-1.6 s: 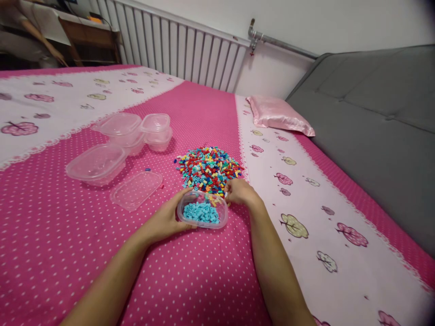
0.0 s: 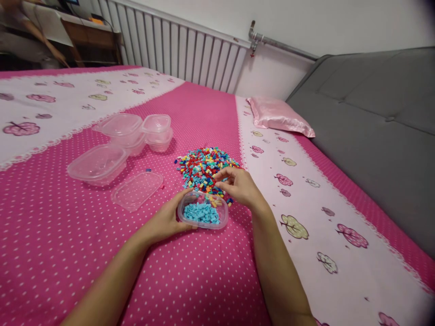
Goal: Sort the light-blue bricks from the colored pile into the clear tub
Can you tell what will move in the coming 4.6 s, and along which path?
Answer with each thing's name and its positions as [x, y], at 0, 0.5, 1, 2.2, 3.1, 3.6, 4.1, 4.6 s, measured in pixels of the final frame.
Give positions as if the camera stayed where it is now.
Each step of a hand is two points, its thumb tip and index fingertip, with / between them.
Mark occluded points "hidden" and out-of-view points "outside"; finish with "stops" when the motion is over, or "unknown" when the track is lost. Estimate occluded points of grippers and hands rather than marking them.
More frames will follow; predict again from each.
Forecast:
right hand: [217, 185]/[215, 181] [215, 183]/[211, 182] [229, 187]/[223, 182] [233, 172]/[233, 173] [232, 178]/[229, 176] [233, 179]/[229, 177] [237, 171]/[241, 171] [244, 171]/[246, 170]

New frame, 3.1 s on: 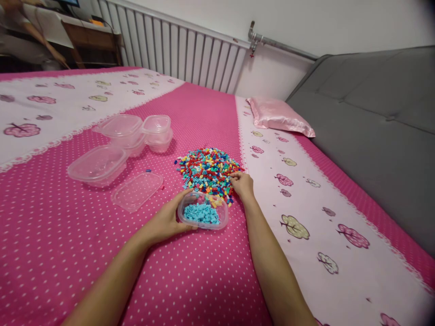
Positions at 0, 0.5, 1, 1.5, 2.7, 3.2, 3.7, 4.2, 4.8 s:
right hand: [232, 178]/[229, 176] [233, 180]/[229, 177] [237, 171]/[241, 171] [244, 172]/[246, 170] [230, 181]/[229, 180] [229, 183]/[229, 182] unknown

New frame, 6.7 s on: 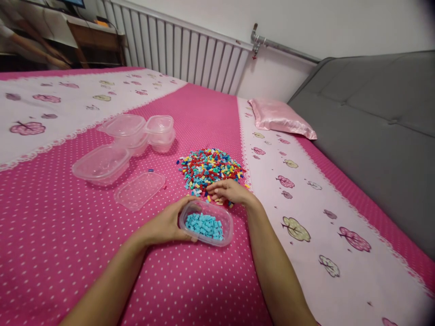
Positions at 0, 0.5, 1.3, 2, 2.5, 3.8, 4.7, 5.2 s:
clear plastic tub with light-blue bricks: [206, 224] [205, 215] stops
left hand: [198, 241]/[200, 203] [199, 232]/[197, 194] stops
right hand: [215, 192]/[206, 191] [232, 175]/[228, 171] [226, 183]/[221, 178] [234, 168]/[237, 166] [225, 176]/[225, 173] [234, 171]/[237, 168] [218, 185]/[216, 184] [229, 185]/[223, 180]

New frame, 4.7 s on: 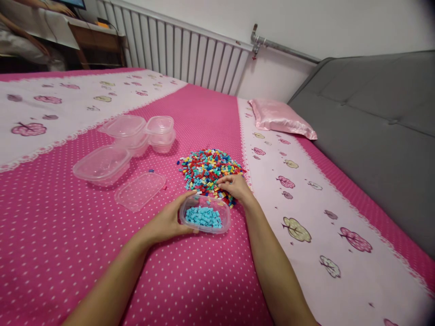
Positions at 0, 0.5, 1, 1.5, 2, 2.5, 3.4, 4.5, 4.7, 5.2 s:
clear plastic tub with light-blue bricks: [205, 215] [205, 215] [205, 215] [205, 214] [205, 214] [205, 214] [205, 219] [206, 228] stops
left hand: [199, 231]/[196, 194] [200, 231]/[197, 193] [200, 231]/[197, 194] [200, 230]/[197, 193] [200, 230]/[197, 193] [200, 230]/[198, 194] [198, 237]/[198, 200] [198, 246]/[202, 206] stops
right hand: [218, 185]/[216, 185] [229, 185]/[224, 181] [221, 188]/[221, 185] [218, 183]/[221, 182] [213, 198]/[207, 193] [229, 204]/[227, 194] [224, 200]/[219, 196] [216, 204]/[205, 204] [214, 205]/[204, 205] [216, 202]/[212, 200]

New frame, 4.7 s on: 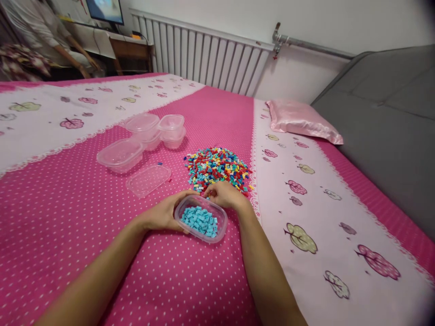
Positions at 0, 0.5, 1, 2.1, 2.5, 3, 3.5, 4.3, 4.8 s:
right hand: [213, 200]/[204, 199] [214, 197]/[211, 195] [210, 201]/[207, 195] [238, 182]/[232, 175] [244, 188]/[244, 178] [235, 188]/[231, 184] [230, 186]/[225, 184] [227, 185]/[224, 181] [228, 176]/[230, 172]

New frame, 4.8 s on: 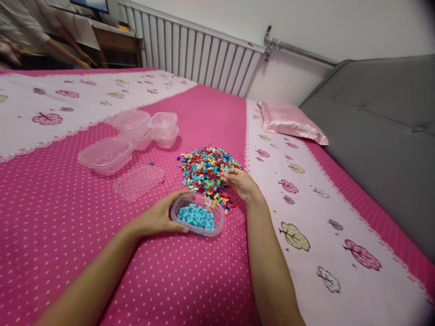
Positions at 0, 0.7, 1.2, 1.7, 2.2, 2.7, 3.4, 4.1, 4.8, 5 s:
right hand: [224, 177]/[227, 173] [215, 191]/[215, 188] [222, 177]/[224, 177] [217, 190]/[225, 192] [218, 181]/[223, 183] [221, 167]/[217, 169] [209, 187]/[203, 178] [224, 187]/[219, 184] [219, 187]/[214, 181] [224, 183]/[219, 178]

